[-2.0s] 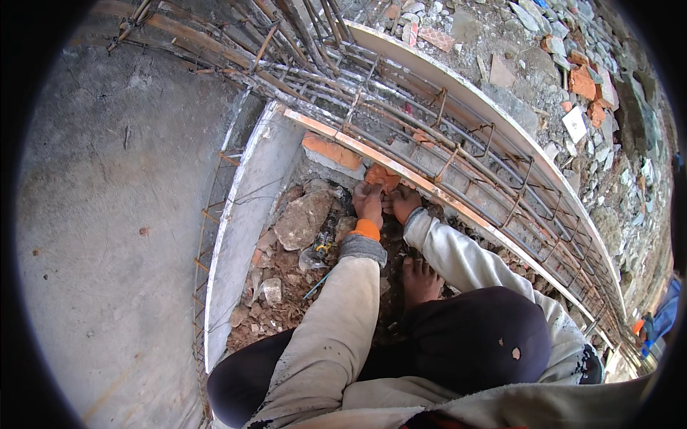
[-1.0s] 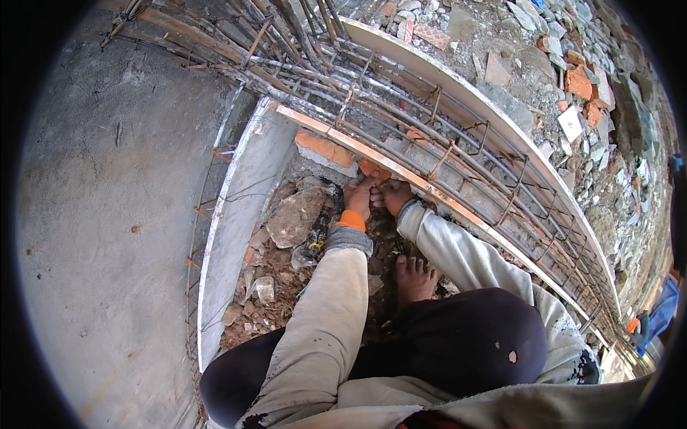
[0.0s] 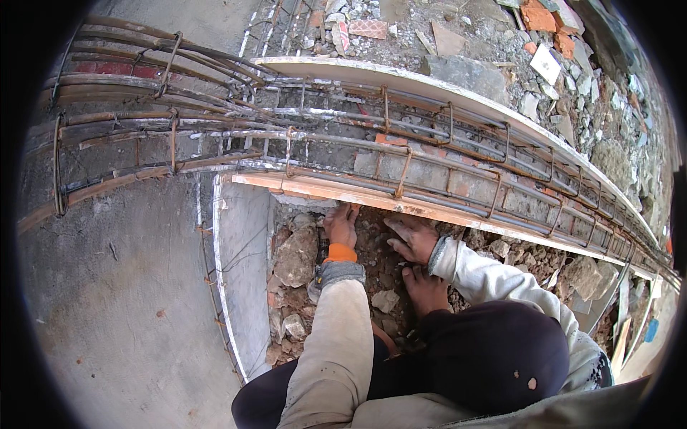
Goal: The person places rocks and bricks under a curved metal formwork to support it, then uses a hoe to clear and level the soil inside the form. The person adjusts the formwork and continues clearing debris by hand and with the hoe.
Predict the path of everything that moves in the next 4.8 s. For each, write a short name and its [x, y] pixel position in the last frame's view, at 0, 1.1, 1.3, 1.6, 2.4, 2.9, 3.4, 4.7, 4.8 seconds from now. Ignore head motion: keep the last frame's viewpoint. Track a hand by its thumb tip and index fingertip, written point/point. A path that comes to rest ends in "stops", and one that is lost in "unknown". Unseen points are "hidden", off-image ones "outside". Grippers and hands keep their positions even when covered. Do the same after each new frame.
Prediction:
dark brown rock: hidden [408, 232] [408, 232] [408, 232] [408, 232] [408, 232] [406, 226] [386, 218] [379, 219]
left hand: [344, 205]/[342, 200] [342, 196]/[339, 192] [343, 195]/[342, 191] [342, 196]/[341, 192] [328, 212]/[330, 208] [383, 213]/[369, 208] [396, 233]/[386, 199] [376, 219]/[355, 213] [372, 214]/[350, 208]
right hand: [391, 244]/[386, 221] [422, 216]/[428, 170] [425, 220]/[430, 199] [424, 213]/[432, 189] [406, 190]/[411, 191] [422, 204]/[429, 198] [434, 241]/[443, 218] [420, 233]/[428, 216] [421, 232]/[430, 223]

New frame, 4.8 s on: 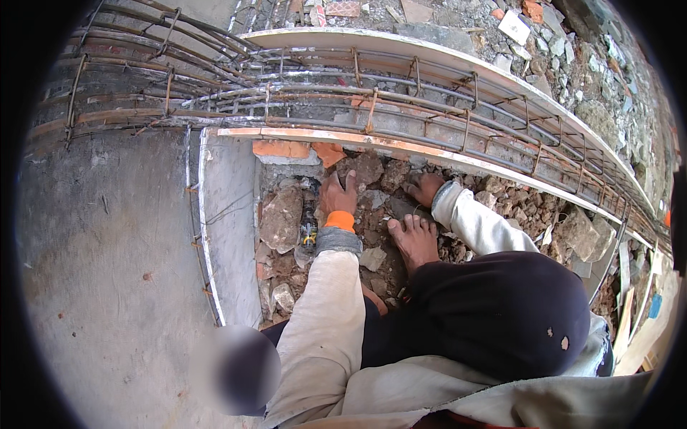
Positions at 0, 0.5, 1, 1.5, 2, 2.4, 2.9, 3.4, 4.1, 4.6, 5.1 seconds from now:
flat whitish concrete chunk: [456, 224] [456, 224] [456, 224] [456, 224] [447, 224] [512, 228] [485, 213] [398, 180] [403, 169] [401, 168] [414, 170]
hoe with wooden handle: hidden hidden hidden hidden hidden [513, 301] [513, 301] [513, 301] [513, 301] [513, 301] [517, 358]
large tan stone: [281, 219] [284, 211] [278, 198] [274, 188] [275, 194] stops
left hand: [353, 172]/[333, 171] [302, 210]/[264, 204] [282, 204]/[253, 202] [285, 197]/[261, 187] [278, 231]/[264, 212] [293, 291]/[283, 282] [324, 246]/[318, 247] [374, 173]/[371, 175] [378, 165]/[376, 169] [384, 169]/[381, 171] [335, 275]/[319, 253]
right hand: [404, 191]/[413, 184] [407, 209]/[426, 205] [416, 207]/[427, 201] [451, 235]/[475, 202] [447, 244]/[451, 200] [521, 231]/[524, 232] [501, 219]/[494, 205] [412, 198]/[421, 179] [411, 170]/[422, 169] [414, 170]/[422, 171] [510, 357]/[522, 348]

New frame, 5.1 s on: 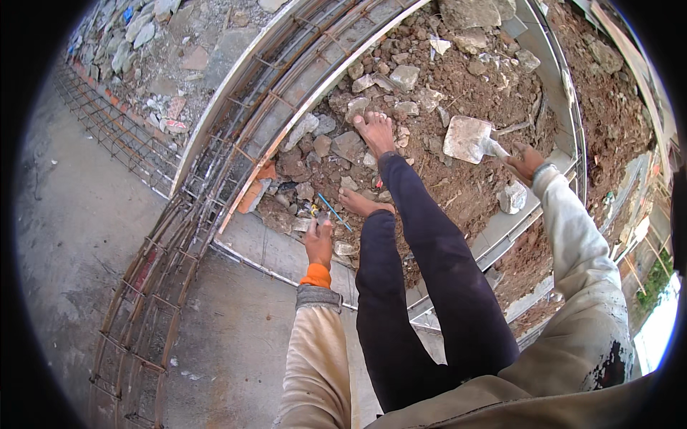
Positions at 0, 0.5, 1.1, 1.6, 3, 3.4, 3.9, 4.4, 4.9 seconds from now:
hoe with wooden handle: [508, 158] [515, 214] [532, 256] [420, 225] [435, 256] [337, 257] [454, 276] [393, 253] [316, 272]
left hand: [328, 221]/[316, 216] [447, 280]/[432, 264] [475, 340]/[476, 308] [290, 314]/[288, 295] [330, 280]/[333, 273] [225, 329]/[224, 327] [361, 342]/[350, 333] [298, 306]/[303, 314] [216, 358]/[225, 364]
right hand: [504, 159]/[516, 141] [503, 212]/[499, 214] [508, 229]/[502, 228] [396, 202]/[392, 206] [452, 226]/[447, 228] [339, 221]/[338, 226] [459, 235]/[452, 233] [401, 207]/[398, 210] [315, 229]/[315, 232]

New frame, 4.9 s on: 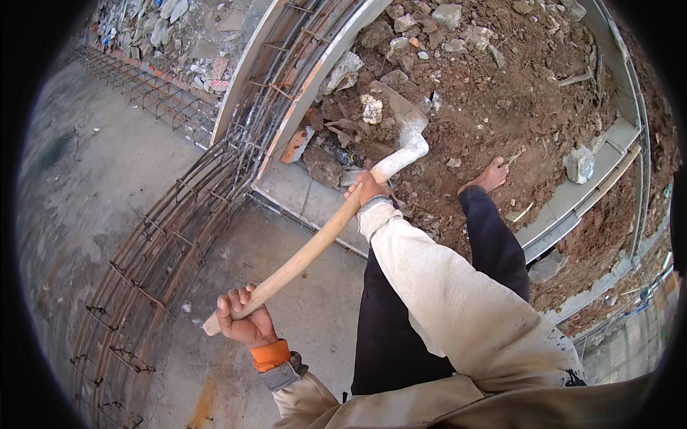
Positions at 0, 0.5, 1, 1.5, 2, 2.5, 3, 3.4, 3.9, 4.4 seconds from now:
hoe with wooden handle: [349, 209] [454, 216] [332, 234] [424, 216] [314, 244] [392, 226] [358, 242] [344, 232] [374, 234] [582, 217]
left hand: [220, 302]/[229, 310] [347, 229]/[347, 238] [216, 313]/[222, 322] [319, 240]/[320, 248] [216, 335]/[224, 342] [283, 266]/[286, 275] [237, 310]/[245, 320] [239, 286]/[245, 295] [254, 308]/[261, 313] [179, 423]/[174, 425]
right hand: [359, 173]/[359, 177] [488, 183]/[487, 186] [345, 204]/[346, 208] [464, 175]/[461, 180] [323, 210]/[326, 215] [423, 185]/[419, 192] [373, 209]/[373, 215] [366, 191]/[366, 197] [398, 184]/[401, 190] [592, 226]/[591, 232]

